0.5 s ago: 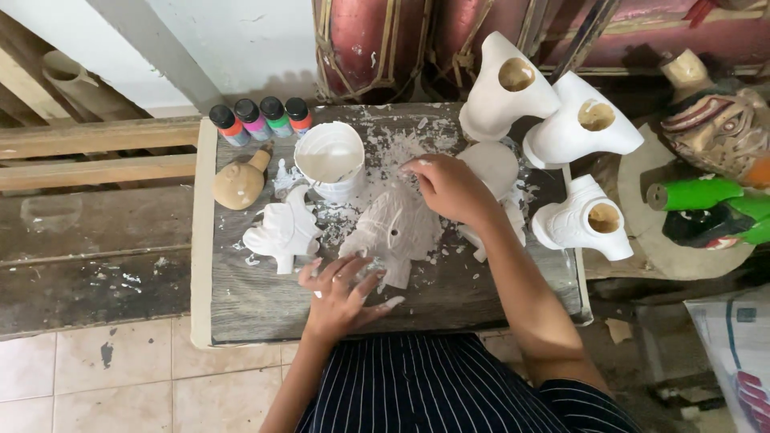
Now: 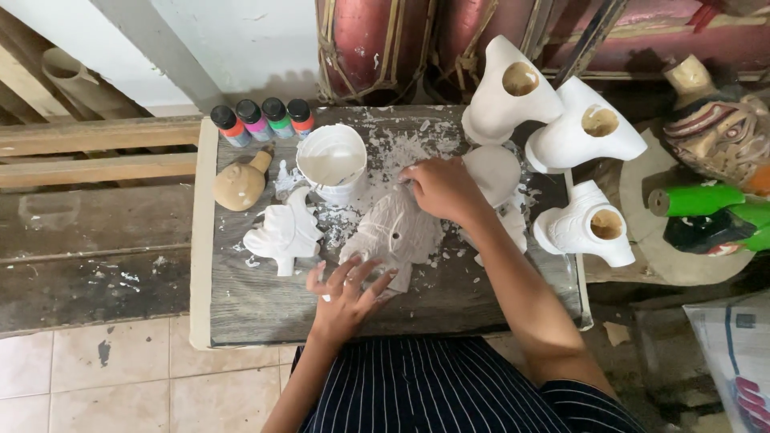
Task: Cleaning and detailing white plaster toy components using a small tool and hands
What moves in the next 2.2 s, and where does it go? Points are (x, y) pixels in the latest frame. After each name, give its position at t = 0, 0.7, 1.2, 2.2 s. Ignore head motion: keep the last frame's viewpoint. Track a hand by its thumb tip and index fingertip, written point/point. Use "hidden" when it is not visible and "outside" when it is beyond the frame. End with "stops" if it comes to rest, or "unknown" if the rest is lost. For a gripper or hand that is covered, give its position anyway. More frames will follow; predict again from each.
large carved grey-white plaster puppet head: (393, 231) (395, 215) (402, 178) (401, 160)
left hand: (393, 295)/(394, 274) (390, 268)/(394, 257) (408, 231)/(407, 209) (412, 209)/(432, 188)
right hand: (416, 182)/(403, 176) (416, 171)/(404, 164) (418, 122)/(409, 118) (395, 102)/(384, 102)

